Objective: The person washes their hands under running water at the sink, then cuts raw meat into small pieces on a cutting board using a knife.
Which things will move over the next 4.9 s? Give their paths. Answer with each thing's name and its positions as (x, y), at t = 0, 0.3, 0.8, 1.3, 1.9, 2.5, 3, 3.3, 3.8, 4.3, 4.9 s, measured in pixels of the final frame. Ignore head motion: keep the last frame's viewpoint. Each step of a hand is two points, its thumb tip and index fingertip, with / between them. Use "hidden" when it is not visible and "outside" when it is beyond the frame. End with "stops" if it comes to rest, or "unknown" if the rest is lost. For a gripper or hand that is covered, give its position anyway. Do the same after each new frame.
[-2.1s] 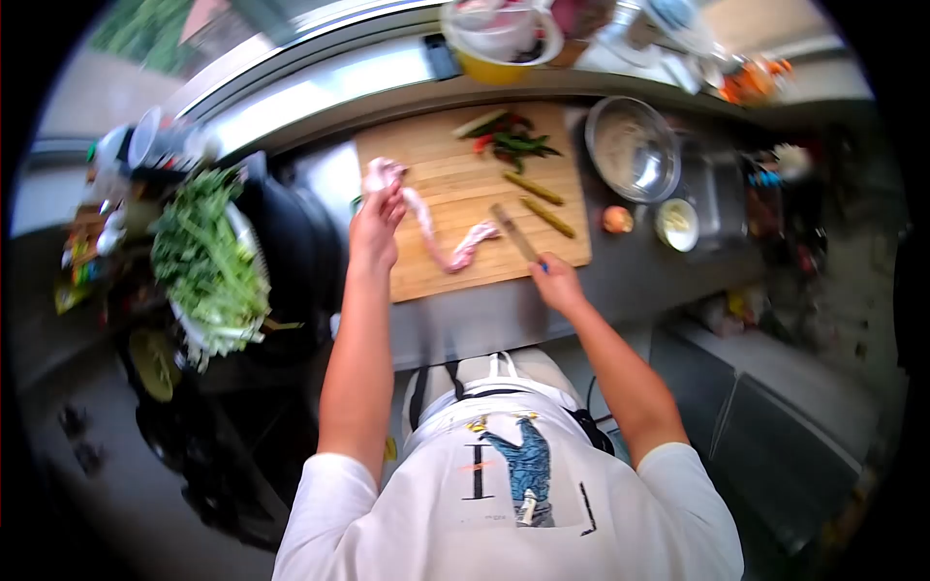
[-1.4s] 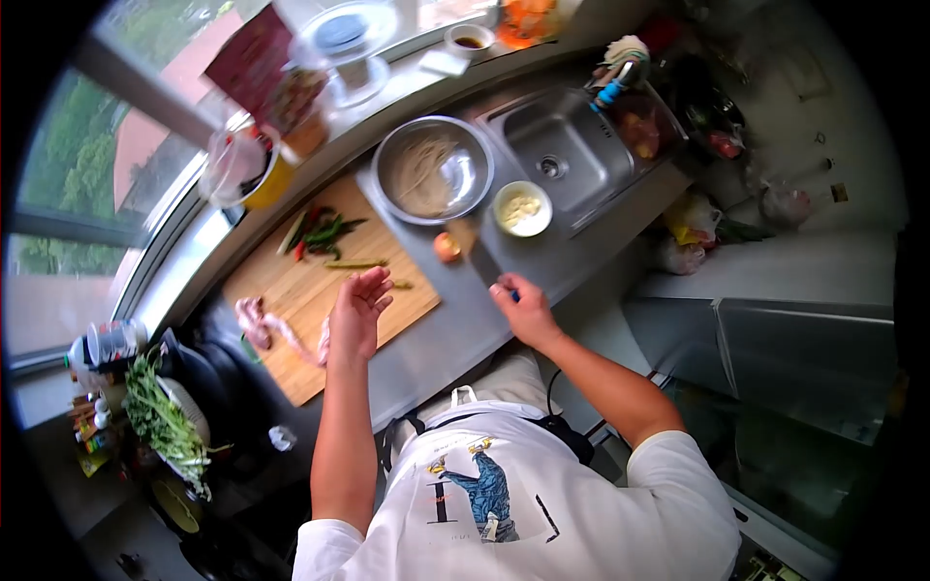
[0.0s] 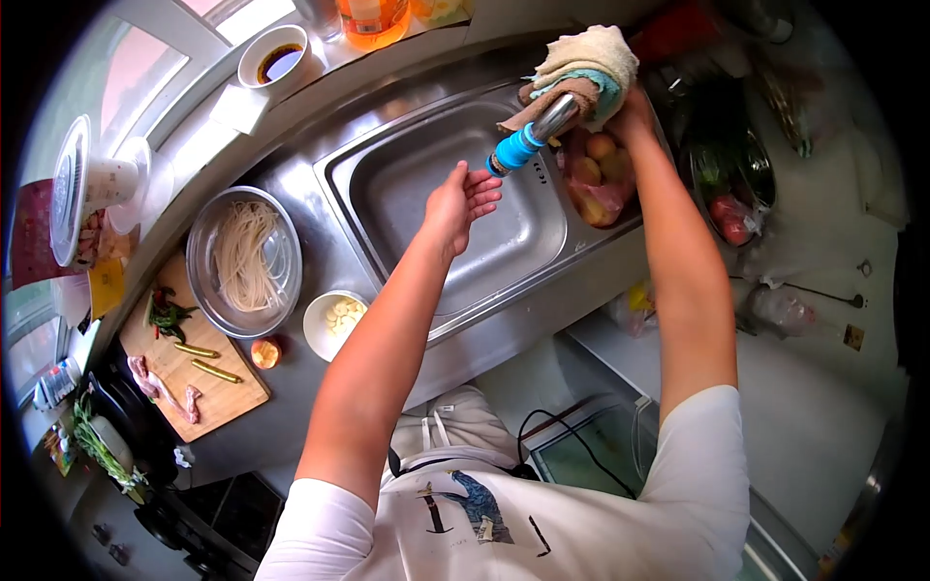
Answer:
kitchen knife with blue handle: hidden hidden (664, 164) (656, 157) (642, 145) (519, 311) (198, 401) (198, 400) (203, 407) (202, 396) (186, 385)
left hand: (463, 162)/(489, 175) (471, 155)/(494, 169) (465, 168)/(485, 177) (460, 175)/(479, 185) (474, 262)/(476, 231) (367, 324)/(357, 306) (193, 395)/(185, 392) (193, 394)/(187, 393) stops
right hand: (590, 103)/(607, 83) (570, 104)/(584, 89) (566, 130)/(574, 124) (572, 103)/(578, 99) (630, 168)/(634, 161) (512, 337)/(517, 336) (216, 422)/(214, 408) (212, 419)/(209, 406) (216, 423)/(212, 411) (215, 414)/(215, 409) (202, 399)/(203, 394)

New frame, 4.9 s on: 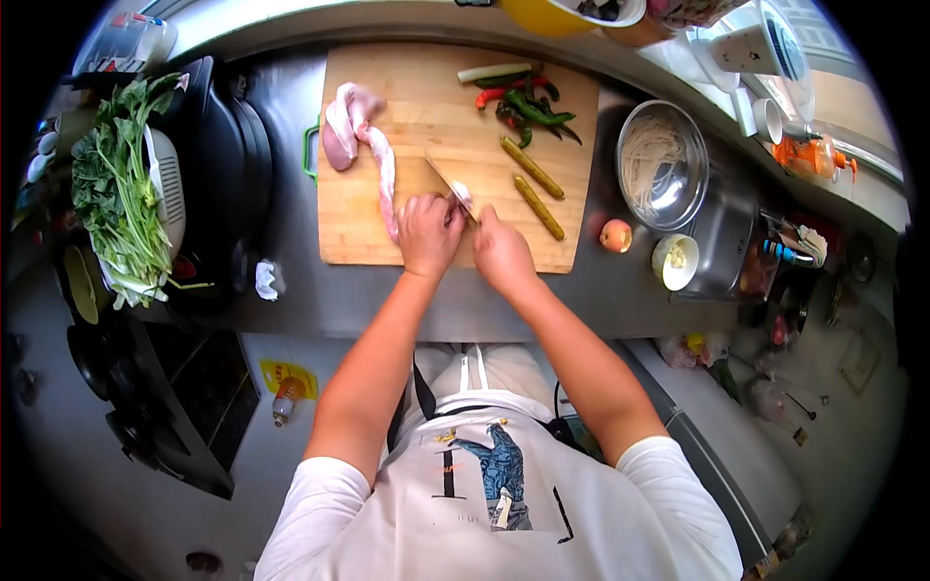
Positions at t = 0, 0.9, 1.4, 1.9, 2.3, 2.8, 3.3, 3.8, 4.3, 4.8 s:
kitchen knife with blue handle: (452, 192) (463, 221) (448, 195) (462, 230) (441, 212) (452, 232) (429, 211) (434, 222) (461, 225) (474, 207)
left hand: (455, 210)/(450, 209) (453, 214)/(445, 215) (450, 214)/(445, 210) (441, 221)/(436, 220) (441, 220)/(435, 217) (433, 236)/(425, 223) (426, 230)/(424, 220) (426, 235)/(425, 227) (425, 235)/(423, 219) (444, 223)/(436, 211)
right hand: (479, 226)/(483, 221) (486, 257)/(492, 249) (476, 233)/(482, 229) (482, 264)/(489, 260) (471, 249)/(479, 244) (473, 267)/(481, 267) (456, 251)/(461, 245) (455, 258)/(462, 252) (478, 263)/(483, 263) (490, 251)/(498, 250)

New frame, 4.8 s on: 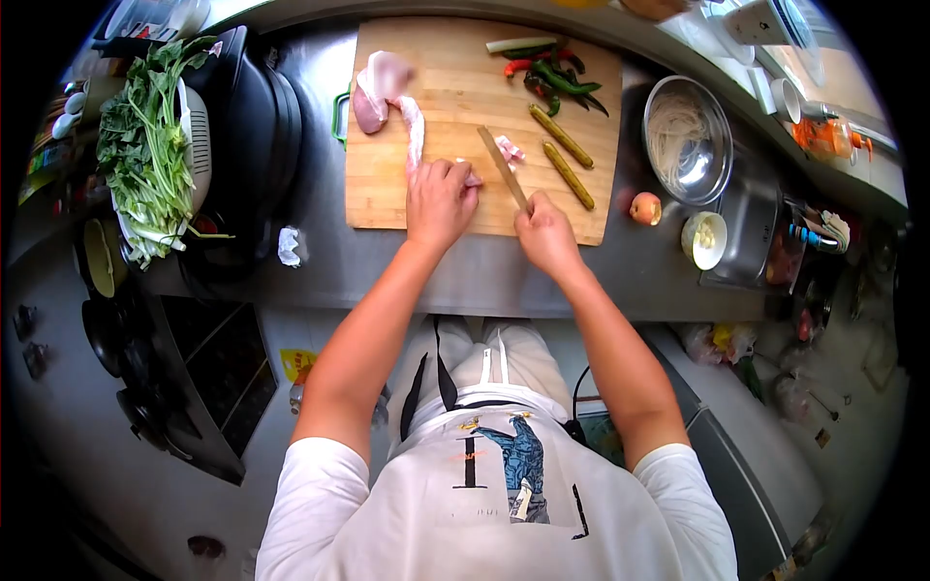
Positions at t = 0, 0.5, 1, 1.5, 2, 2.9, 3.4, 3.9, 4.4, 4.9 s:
kitchen knife with blue handle: (504, 171) (484, 181) (486, 203) (484, 201) (469, 178) (468, 199) (456, 189) (472, 207) (510, 166) (496, 185)
left hand: (474, 186)/(466, 173) (457, 194)/(448, 184) (460, 186)/(456, 178) (462, 185)/(459, 178) (460, 188)/(459, 182) (451, 193)/(446, 189) (451, 193)/(449, 187) (453, 197)/(450, 186) (472, 182)/(472, 170) (474, 177)/(468, 169)
right hand: (521, 216)/(528, 216) (507, 218)/(516, 219) (505, 236)/(514, 234) (503, 235)/(510, 229) (492, 217)/(498, 210) (488, 235)/(494, 233) (480, 229)/(487, 224) (488, 240)/(492, 236) (526, 206)/(530, 206) (512, 224)/(521, 224)

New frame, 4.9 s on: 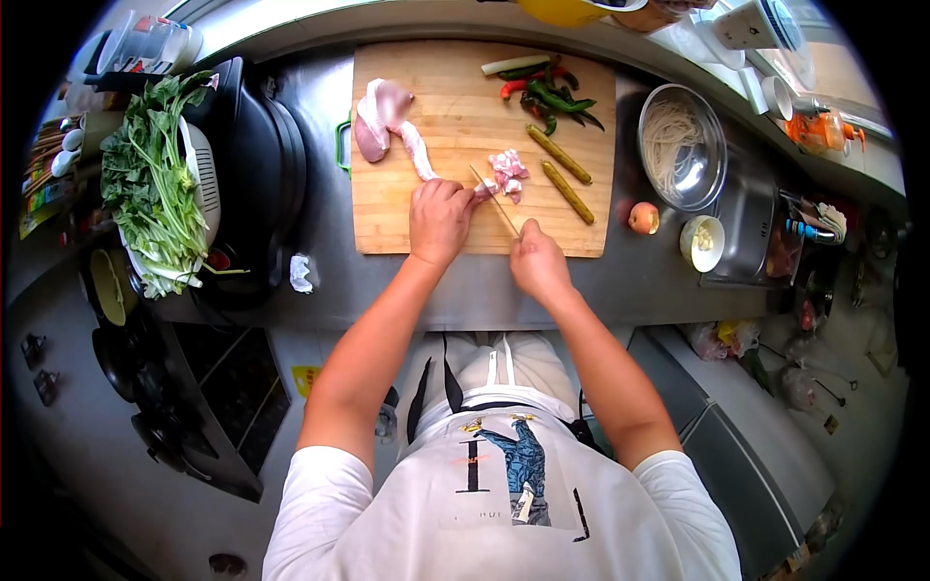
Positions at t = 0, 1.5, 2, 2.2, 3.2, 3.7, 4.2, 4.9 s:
kitchen knife with blue handle: (498, 206) (503, 193) (498, 214) (463, 181) (479, 211) (459, 185) (480, 206) (478, 180)
left hand: (476, 201)/(471, 193) (471, 201)/(463, 192) (467, 201)/(465, 197) (463, 199)/(462, 197) (460, 204)/(458, 199) (463, 200)/(460, 196) (450, 203)/(447, 187) (450, 196)/(447, 189)
right hand: (516, 243)/(524, 242) (525, 233)/(529, 233) (520, 248)/(525, 243) (494, 218)/(499, 211) (497, 247)/(502, 247) (486, 227)/(491, 225) (493, 245)/(499, 245) (490, 224)/(494, 219)

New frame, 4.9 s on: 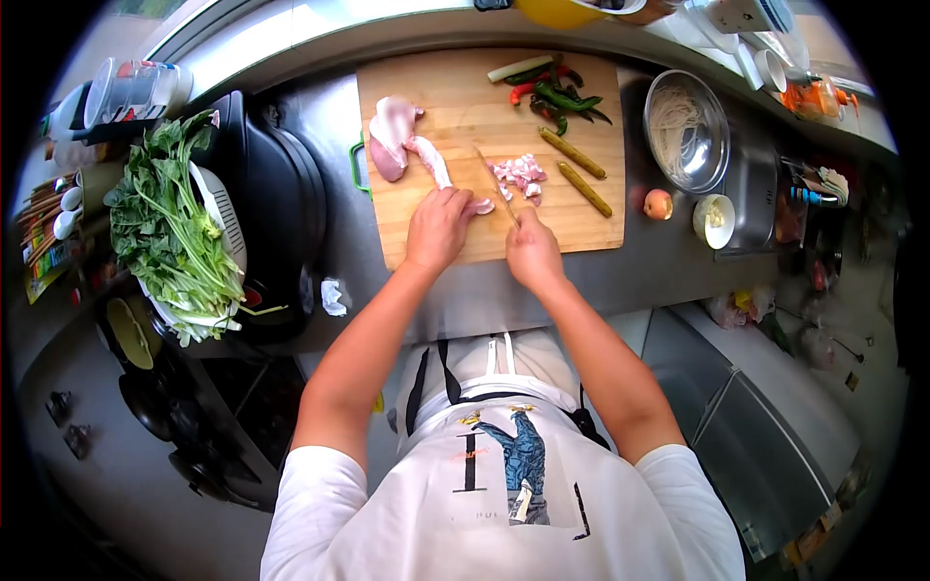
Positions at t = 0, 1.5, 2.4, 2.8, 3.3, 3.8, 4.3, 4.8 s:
kitchen knife with blue handle: (498, 187) (491, 234) (519, 210) (507, 199) (506, 193) (495, 213) (504, 235) (501, 225)
left hand: (474, 207)/(471, 201) (465, 205)/(462, 201) (448, 201)/(459, 181) (455, 203)/(451, 201) (480, 211)/(470, 211) (477, 215)/(470, 204) (473, 212)/(472, 208) (471, 209)/(470, 202)
right hand: (516, 229)/(518, 224) (501, 267)/(505, 263) (521, 231)/(524, 229) (522, 235)/(525, 234) (518, 232)/(521, 229) (512, 248)/(519, 249) (522, 268)/(527, 264) (518, 254)/(521, 249)

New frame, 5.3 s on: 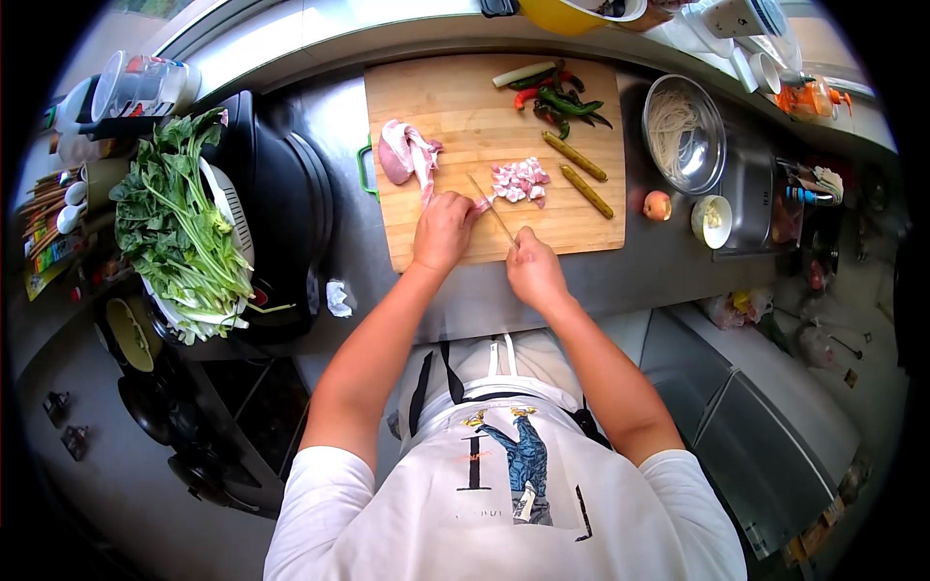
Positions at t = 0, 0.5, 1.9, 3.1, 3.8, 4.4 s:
kitchen knife with blue handle: (494, 212) (465, 190) (462, 189) (454, 202) (497, 212) (504, 201)
strip of raw meat: (417, 157) (417, 156) (416, 157) (416, 158) (416, 156) (433, 187)
left hand: (478, 209)/(470, 211) (467, 214)/(472, 208) (466, 214)/(461, 212) (459, 220)/(458, 219) (431, 206)/(446, 189) (480, 209)/(471, 210)
right hand: (513, 247)/(519, 245) (499, 233)/(503, 225) (484, 227)/(487, 222) (480, 241)/(486, 232) (514, 249)/(515, 247) (519, 243)/(523, 240)

